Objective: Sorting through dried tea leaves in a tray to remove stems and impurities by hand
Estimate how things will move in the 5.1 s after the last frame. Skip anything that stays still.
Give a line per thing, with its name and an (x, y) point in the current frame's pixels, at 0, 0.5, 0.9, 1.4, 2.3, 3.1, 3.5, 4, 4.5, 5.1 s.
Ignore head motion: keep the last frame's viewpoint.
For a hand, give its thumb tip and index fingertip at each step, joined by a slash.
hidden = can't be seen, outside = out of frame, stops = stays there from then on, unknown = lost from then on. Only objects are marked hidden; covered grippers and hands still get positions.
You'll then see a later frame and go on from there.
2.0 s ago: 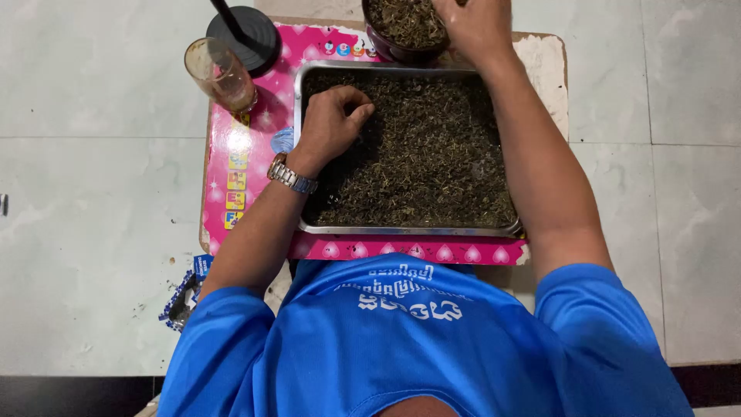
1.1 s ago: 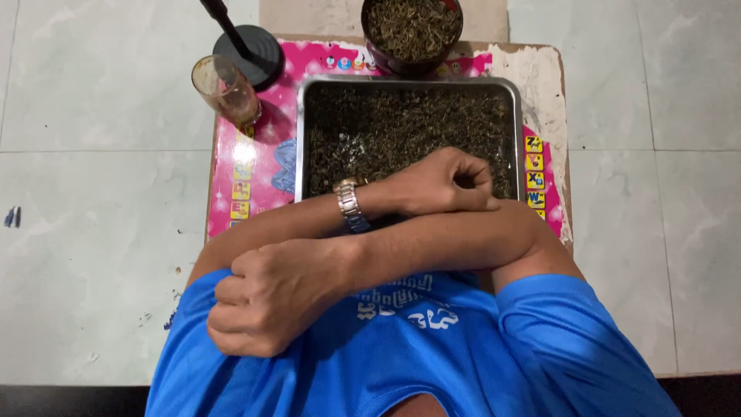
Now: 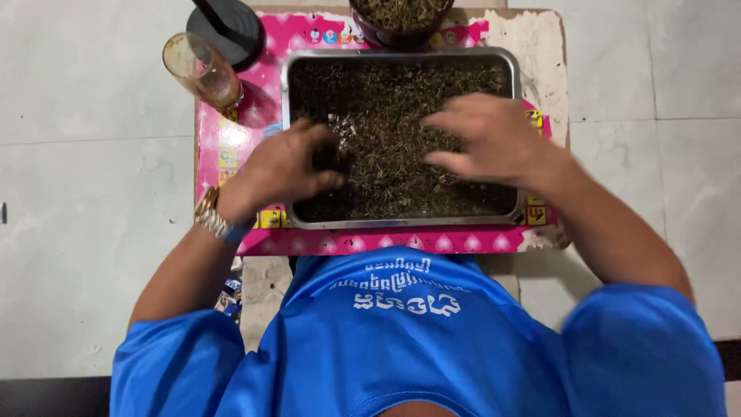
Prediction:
pile of dried tea leaves: (394, 145) (399, 128) (398, 143) stops
left hand: (336, 182)/(334, 143) (383, 148)/(392, 102) (342, 115)/(355, 111) (377, 136)/(379, 126) (362, 104)/(362, 103) (361, 107)/(362, 106) (364, 112)/(364, 107) (372, 125)/(374, 117) (357, 104)/(360, 98) (353, 117)/(357, 115)
right hand: (428, 155)/(428, 126) (424, 148)/(402, 105) (430, 107)/(420, 85) (397, 112)/(401, 106) (393, 103)/(398, 90) (397, 87)/(396, 87) (399, 91)/(395, 81) (386, 118)/(386, 115) (411, 74)/(411, 77) (367, 80)/(373, 80)

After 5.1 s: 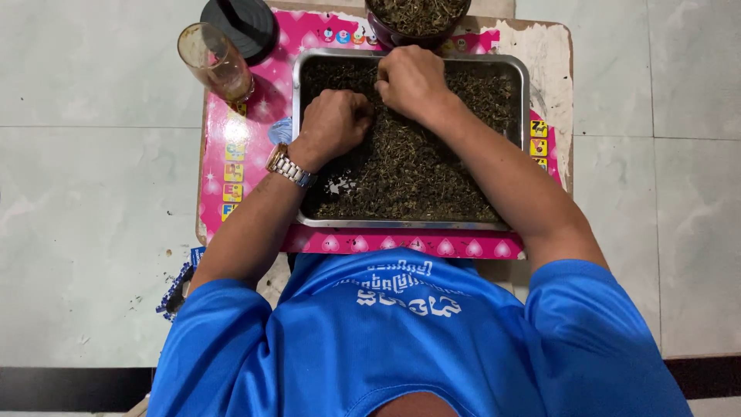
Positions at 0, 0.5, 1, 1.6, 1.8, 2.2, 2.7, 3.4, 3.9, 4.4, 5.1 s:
left hand: (362, 120)/(366, 118) (373, 97)/(373, 101) (398, 23)/(395, 32) (380, 126)/(380, 123) (378, 124)/(379, 122) (378, 121)/(381, 119) (378, 120)/(380, 120) (375, 125)/(375, 123) stops
right hand: (377, 84)/(383, 84) (416, 94)/(420, 98) (438, 103)/(431, 86) (421, 142)/(422, 140) (422, 134)/(422, 133) (424, 122)/(420, 121) (429, 116)/(425, 110) (452, 115)/(448, 102) (418, 125)/(415, 110) (418, 119)/(420, 116) (439, 4)/(434, 12)

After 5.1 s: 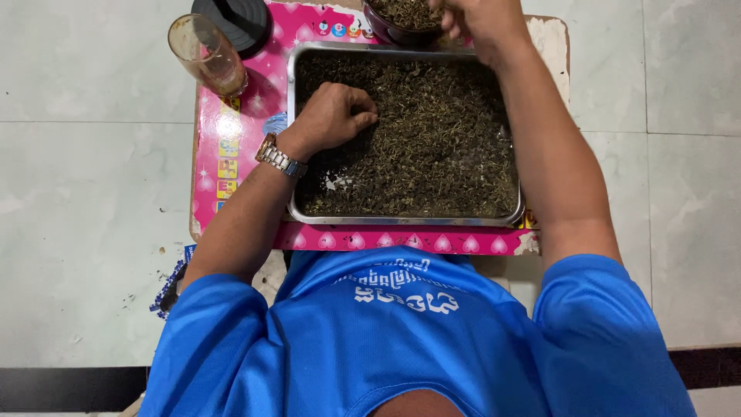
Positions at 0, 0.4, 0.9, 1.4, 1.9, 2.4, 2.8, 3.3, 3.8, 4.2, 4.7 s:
left hand: (373, 118)/(374, 116) (372, 119)/(373, 117) (373, 117)/(371, 117) (373, 118)/(372, 116) (372, 117)/(371, 115) (374, 118)/(378, 110) (385, 126)/(377, 97) (382, 110)/(387, 103) (372, 177)/(376, 121) (360, 132)/(369, 92) (368, 159)/(372, 157)
right hand: outside/(433, 2) (422, 90)/(416, 76) (402, 108)/(402, 108) (414, 80)/(413, 82) (428, 72)/(419, 57) (407, 121)/(408, 115) (417, 110)/(419, 109) (414, 113)/(414, 110) (415, 165)/(420, 115) (438, 109)/(427, 79) (436, 140)/(423, 135)

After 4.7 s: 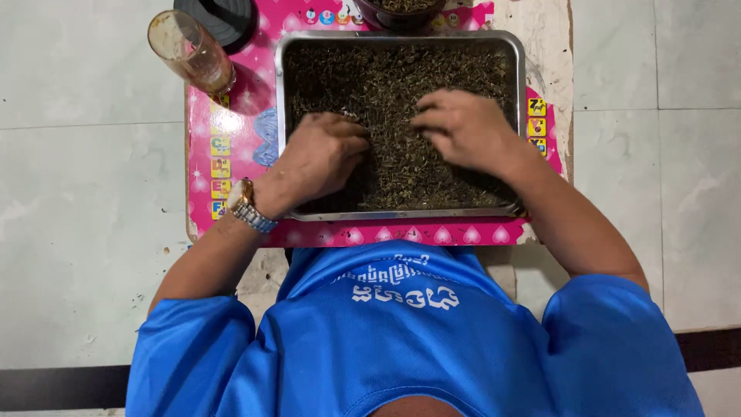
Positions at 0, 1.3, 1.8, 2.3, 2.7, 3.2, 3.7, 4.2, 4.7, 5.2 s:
pile of dried tea leaves: (398, 132) (398, 132) (398, 132) (398, 132) (398, 132) (399, 109) (396, 137) stops
left hand: (361, 154)/(366, 152) (361, 97)/(374, 93) (333, 97)/(349, 90) outside/(376, 15) (358, 42)/(371, 37) (399, 129)/(395, 85) (333, 109)/(349, 85) (352, 116)/(364, 111) stops
right hand: (430, 131)/(417, 127) (386, 92)/(390, 89) outside (438, 68)/(431, 54) (448, 66)/(452, 61) (400, 138)/(399, 88) (433, 88)/(424, 62) (388, 123)/(392, 107) (391, 109)/(389, 107) outside

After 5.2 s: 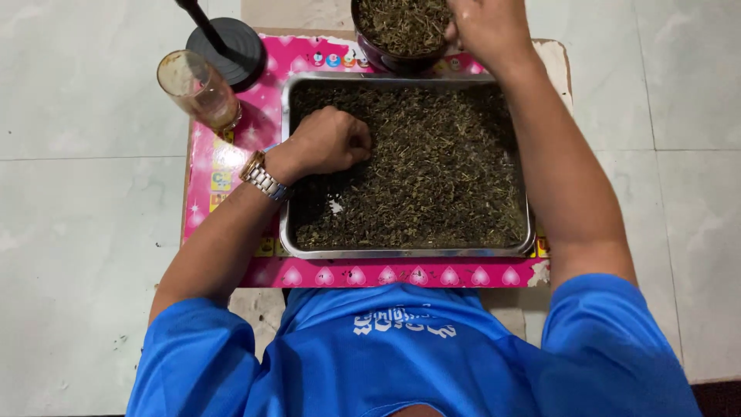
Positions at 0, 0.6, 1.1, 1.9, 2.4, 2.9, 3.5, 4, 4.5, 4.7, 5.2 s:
left hand: (363, 155)/(366, 149) (404, 170)/(391, 152) (398, 135)/(397, 130) (391, 138)/(386, 121) (395, 126)/(391, 127) (399, 152)/(395, 146) (394, 143)/(390, 132) (381, 125)/(368, 115) (397, 153)/(392, 144) (396, 139)/(391, 134) (397, 128)/(394, 132)
right hand: (454, 1)/(445, 10) (407, 162)/(406, 139) (414, 128)/(415, 121) (423, 119)/(413, 114) (418, 117)/(407, 113) (409, 150)/(410, 145) (418, 119)/(412, 116) (412, 58)/(411, 31) (408, 150)/(408, 142) (410, 133)/(410, 129) (410, 123)/(406, 109)

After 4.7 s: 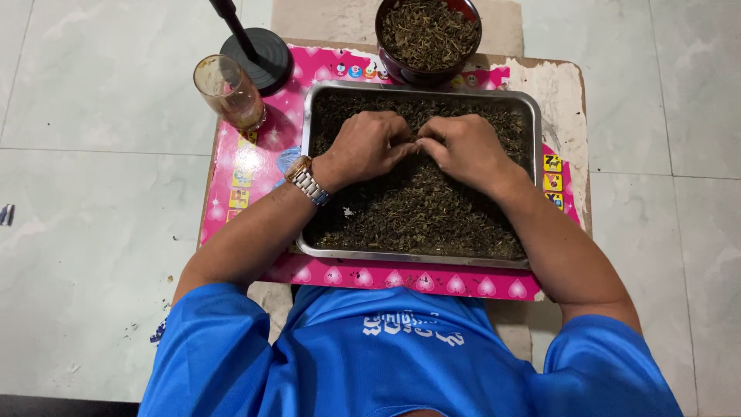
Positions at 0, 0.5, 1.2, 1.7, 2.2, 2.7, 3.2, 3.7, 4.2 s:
left hand: (409, 146)/(404, 141) (410, 136)/(407, 139) (411, 146)/(413, 142) (413, 150)/(409, 143) (413, 143)/(406, 140) (397, 135)/(382, 130) stops
right hand: (422, 141)/(422, 137) (423, 131)/(419, 118) (414, 139)/(414, 133) (416, 140)/(418, 146) (457, 43)/(454, 56) (437, 128)/(431, 113) (425, 131)/(429, 127) (429, 95)/(428, 100) (447, 11)/(438, 18)

